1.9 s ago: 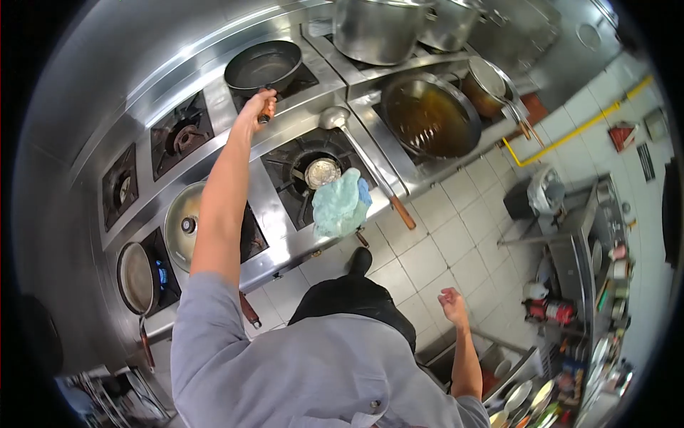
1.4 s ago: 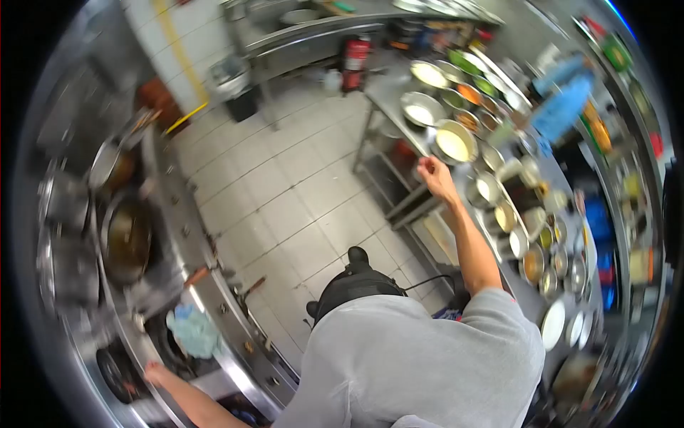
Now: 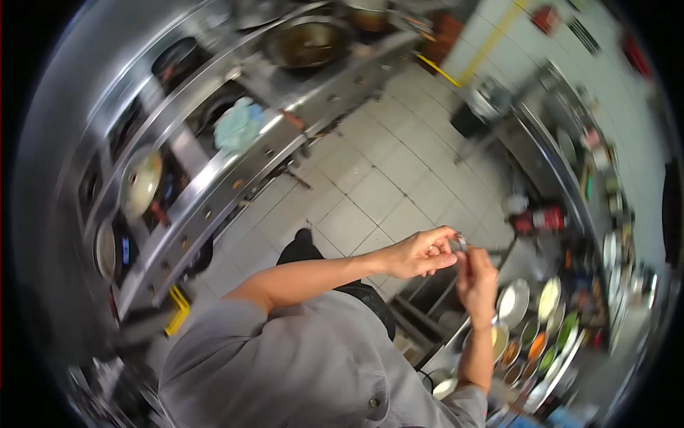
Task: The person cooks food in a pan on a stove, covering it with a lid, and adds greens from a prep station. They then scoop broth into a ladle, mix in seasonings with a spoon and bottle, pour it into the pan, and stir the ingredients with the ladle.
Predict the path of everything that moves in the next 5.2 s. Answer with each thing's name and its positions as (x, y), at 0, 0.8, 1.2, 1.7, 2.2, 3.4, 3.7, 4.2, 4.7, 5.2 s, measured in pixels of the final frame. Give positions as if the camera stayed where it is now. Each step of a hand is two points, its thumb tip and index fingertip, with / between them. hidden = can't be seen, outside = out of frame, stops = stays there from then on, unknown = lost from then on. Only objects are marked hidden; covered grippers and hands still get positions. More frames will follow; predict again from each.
green long-nosed gas lighter: (460, 246) (279, 136) (213, 56) (191, 63) (190, 66) (257, 76) (309, 86) (455, 134) (539, 373) (529, 403)
left hand: (448, 256)/(452, 248) (251, 137)/(258, 141) (265, 159)/(270, 154) (269, 157)/(272, 152) (270, 160)/(273, 153) (162, 78)/(166, 84) (174, 64)/(175, 69) (248, 77)/(252, 78) (325, 254)/(321, 251) (336, 234)/(331, 232)
right hand: (469, 257)/(471, 248) (286, 136)/(286, 128) (220, 62)/(225, 58) (194, 59)/(203, 58) (193, 62)/(200, 62) (264, 85)/(269, 81) (312, 102)/(320, 96) (453, 148)/(448, 146) (526, 362)/(535, 364) (529, 398)/(527, 404)

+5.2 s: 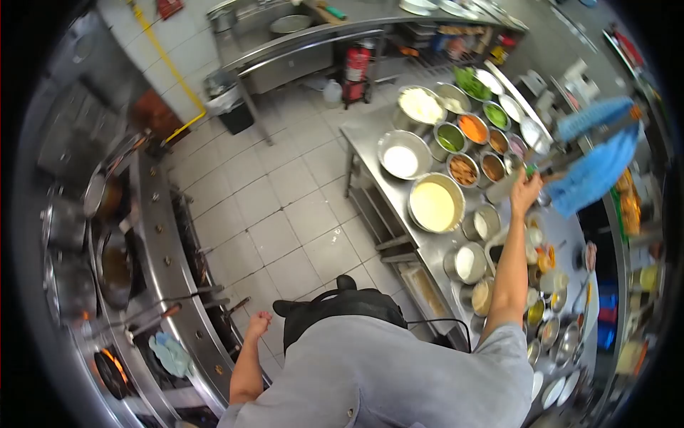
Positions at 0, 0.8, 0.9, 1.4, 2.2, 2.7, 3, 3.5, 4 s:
long steel ladle with wooden grip: (144, 324) (144, 324) (144, 324) (144, 324) (142, 338) (198, 371) (252, 399) (398, 386) (439, 389)
small metal spoon: hidden hidden hidden hidden hidden hidden hidden (494, 291) (501, 278)
left hand: (271, 314)/(270, 317) (277, 346)/(280, 346) (269, 336)/(272, 338) (249, 359)/(253, 362) (276, 346)/(275, 334) (293, 307)/(298, 302) (360, 312)/(364, 308) (490, 291)/(494, 289) (504, 277)/(499, 275)
right hand: (526, 169)/(533, 171) (463, 124)/(473, 134) (397, 118)/(406, 124) (186, 285)/(182, 282) (157, 327)/(159, 318) (206, 340)/(202, 334) (252, 363)/(243, 356) (367, 361)/(353, 361) (411, 377)/(396, 382)

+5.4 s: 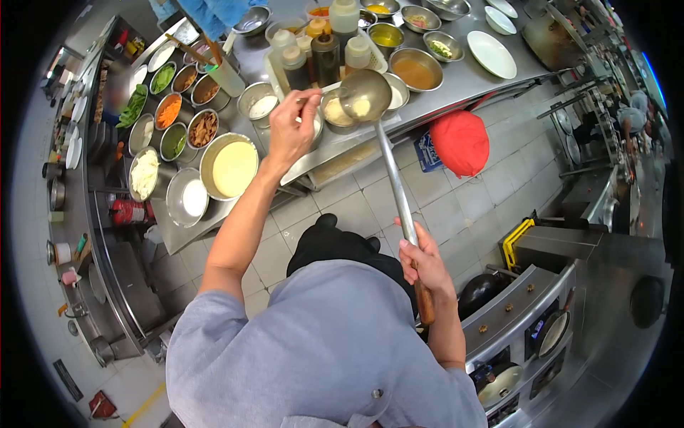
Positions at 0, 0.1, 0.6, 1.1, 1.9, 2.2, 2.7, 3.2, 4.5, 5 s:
long steel ladle with wooden grip: (395, 184) (401, 184) (400, 185) (392, 186) (448, 205) (451, 207) (439, 194) (428, 186) (430, 191) (407, 178)
small metal spoon: (329, 96) (283, 103) (280, 127) (276, 114) (367, 84) (356, 81) (358, 74) (388, 73) (365, 81) (381, 67)
left hand: (314, 96)/(317, 93) (288, 100)/(289, 99) (264, 120)/(272, 126) (253, 108)/(263, 112) (370, 76)/(365, 80) (346, 71)/(352, 79) (337, 63)/(347, 69) (379, 66)/(383, 69) (352, 69)/(357, 75) (372, 56)/(374, 57)
right hand: (403, 242)/(397, 223) (405, 242)/(400, 223) (403, 242)/(399, 221) (396, 243)/(392, 224) (435, 244)/(433, 228) (436, 249)/(436, 232) (427, 244)/(425, 225) (418, 231)/(415, 214) (414, 234)/(414, 218) (394, 222)/(394, 205)

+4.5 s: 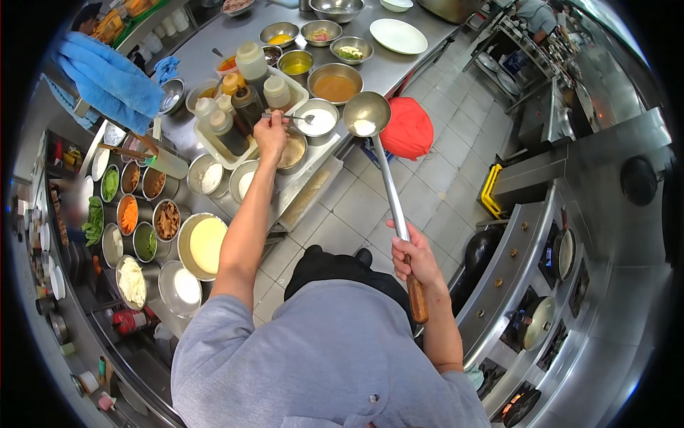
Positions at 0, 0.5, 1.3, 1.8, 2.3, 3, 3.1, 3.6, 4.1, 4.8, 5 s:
long steel ladle with wooden grip: (391, 195) (367, 193) (371, 210) (387, 223) (421, 263) (394, 238) (399, 238) (510, 356) outside (516, 426) (518, 420)
small metal spoon: (293, 117) (302, 100) (303, 104) (303, 104) (303, 104) (303, 104) (303, 104) (303, 104) (303, 104) hidden hidden
squeeze bottle of dark sauce: (229, 133) (229, 133) (227, 130) (280, 143) (328, 207) (326, 178) (294, 158) hidden hidden hidden hidden
left hand: (277, 111)/(284, 114) (290, 96)/(292, 95) (239, 119)/(215, 117) (301, 129)/(292, 106) (368, 200)/(360, 190) (355, 170)/(347, 146) (306, 138)/(301, 122) (238, 108)/(214, 104) (317, 177)/(296, 167) (385, 207)/(379, 196) (411, 207)/(406, 201)
right hand: (394, 239)/(388, 224) (372, 237)/(366, 222) (373, 256)/(367, 239) (394, 286)/(385, 264) (419, 318)/(413, 297) (397, 299)/(383, 278) (398, 303)/(385, 280) (482, 386)/(487, 366) outside (513, 423)/(511, 425) (516, 419)/(515, 418)

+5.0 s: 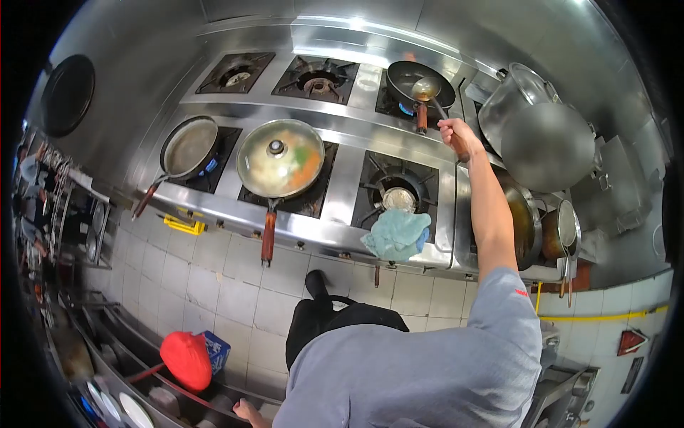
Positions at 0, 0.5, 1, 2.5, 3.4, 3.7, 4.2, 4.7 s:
left hand: (239, 397)/(237, 400) (206, 314)/(203, 314) (229, 338)/(226, 338) (272, 379)/(271, 379) (262, 367)/(262, 367) (247, 376)/(247, 377) (270, 381)/(270, 381) (253, 367)/(254, 366)
right hand: (441, 123)/(441, 125) (437, 118)/(433, 120) (443, 113)/(438, 116) (450, 117)/(446, 121) (449, 131)/(454, 133) (440, 121)/(441, 126) (442, 119)/(445, 121) (438, 138)/(443, 136)

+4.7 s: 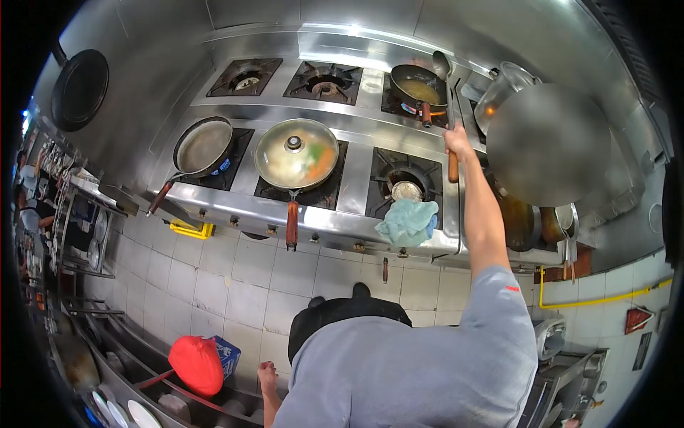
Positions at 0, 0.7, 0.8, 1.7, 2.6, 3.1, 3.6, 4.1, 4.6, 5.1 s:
long steel ladle with wooden grip: (450, 113) (461, 237) (456, 271) outside (572, 418) (568, 421) (571, 424) outside (571, 416) (554, 387)
left hand: (271, 363)/(272, 363) (249, 330)/(250, 334) (249, 321)/(250, 324) (411, 347)/(406, 348) (528, 327)/(525, 326) (480, 376)/(477, 376) (500, 383)/(499, 383) (466, 402)/(463, 403) (461, 397)/(456, 396) (397, 412)/(396, 412)
right hand: (442, 130)/(446, 128) (451, 274)/(452, 266) (445, 314)/(446, 305) (492, 427)/outside (572, 416)/(570, 416) (564, 422)/(563, 421) (567, 423)/(566, 424) outside (567, 412)/(567, 417) (546, 383)/(542, 385)

